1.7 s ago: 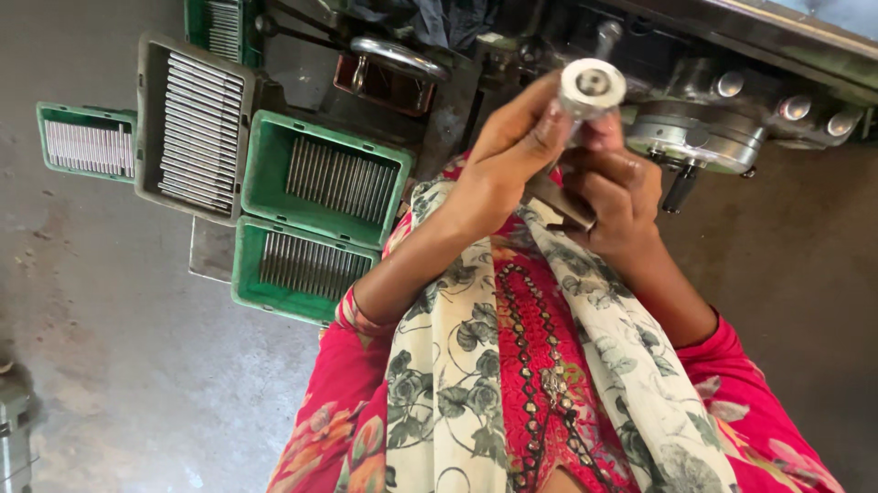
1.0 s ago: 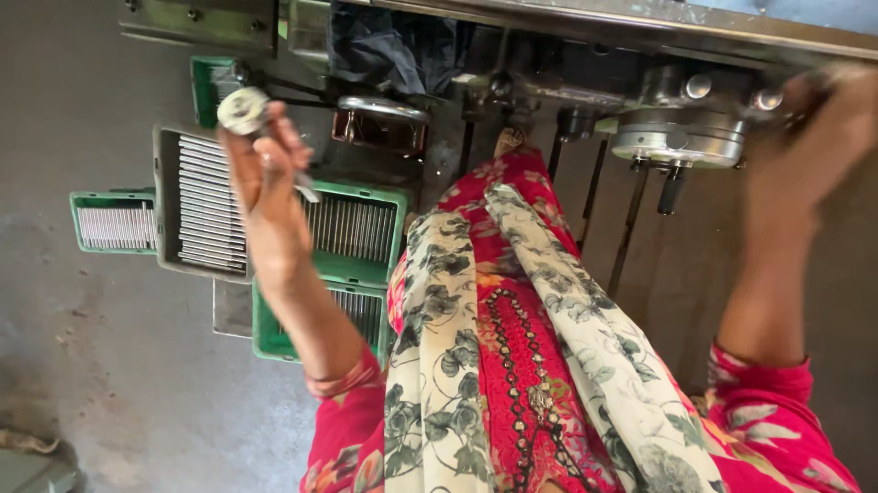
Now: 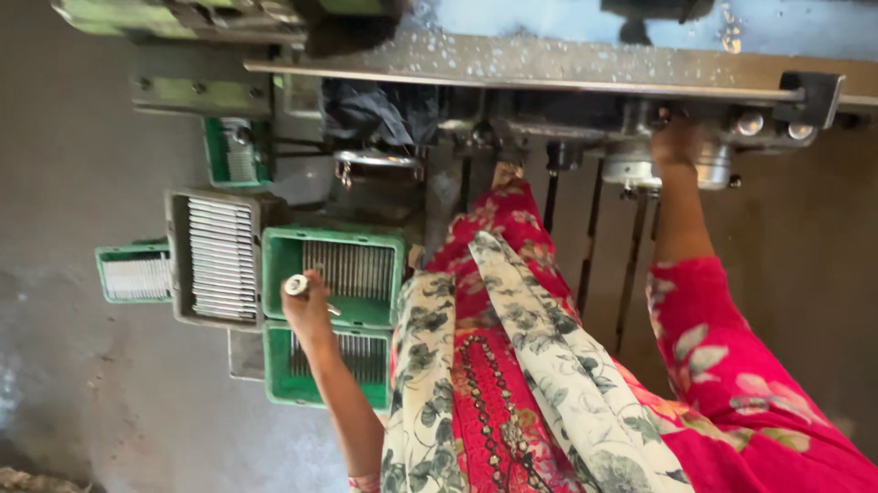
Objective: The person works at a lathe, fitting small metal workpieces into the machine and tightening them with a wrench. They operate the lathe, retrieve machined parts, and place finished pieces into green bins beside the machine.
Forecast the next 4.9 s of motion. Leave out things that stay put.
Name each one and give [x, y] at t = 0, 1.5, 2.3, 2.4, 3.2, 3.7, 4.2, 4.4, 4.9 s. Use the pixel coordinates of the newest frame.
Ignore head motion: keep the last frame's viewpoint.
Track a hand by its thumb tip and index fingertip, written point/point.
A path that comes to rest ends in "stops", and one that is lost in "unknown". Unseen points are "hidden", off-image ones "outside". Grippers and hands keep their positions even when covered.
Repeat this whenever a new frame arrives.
round metal drive collar: [296, 286] [400, 194] [588, 189] [605, 205] [623, 195] [683, 180] [645, 196] [643, 196] [478, 167]
steel rod workpiece: [320, 301] [404, 201] [340, 259] [348, 255] hidden hidden hidden hidden hidden
steel rod workpiece: hidden hidden hidden hidden hidden hidden [399, 330] [407, 347] [430, 292]
left hand: [315, 270]/[312, 278] [406, 167]/[417, 175] [351, 265]/[326, 243] [350, 259]/[334, 236] [358, 341]/[325, 329] [412, 345]/[403, 319] [410, 337]/[410, 322] [416, 341]/[412, 346] [418, 192]/[406, 174]
right hand: [660, 112]/[662, 101] [418, 186]/[432, 181] [598, 190]/[607, 187] [618, 209]/[626, 206] [635, 196]/[641, 186] [701, 163]/[698, 155] [659, 193]/[663, 186] [655, 194]/[658, 188] [497, 166]/[505, 161]

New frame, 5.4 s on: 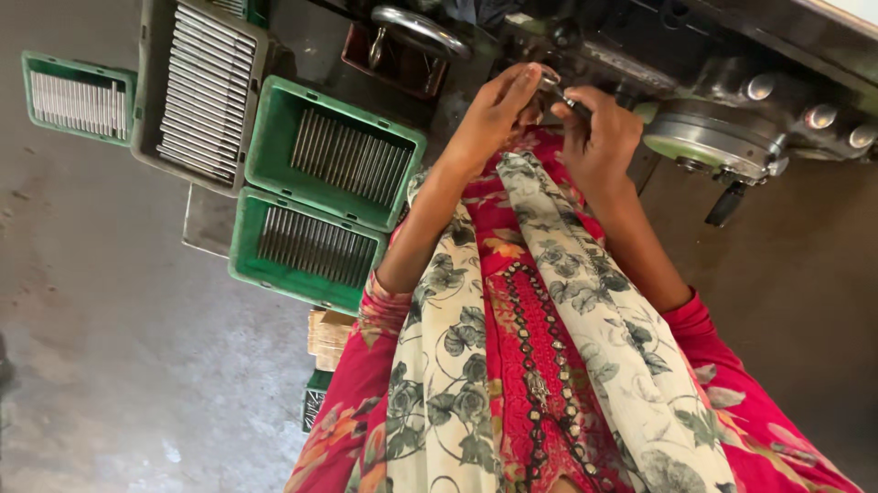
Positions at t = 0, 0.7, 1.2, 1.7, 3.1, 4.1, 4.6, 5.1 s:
round metal drive collar: [547, 81] [552, 168] [478, 99] [487, 99] outside outside outside hidden
steel rod workpiece: [532, 96] [551, 172] [470, 157] [460, 133] [601, 68] outside outside hidden
left hand: [523, 76]/[549, 81] [562, 181]/[559, 142] [489, 98]/[489, 107] [498, 102]/[491, 112] [660, 3]/[632, 16] outside outside unknown
right hand: [559, 98]/[574, 92] [568, 144]/[564, 181] [516, 129]/[518, 116] [526, 132]/[520, 119] outside outside unknown

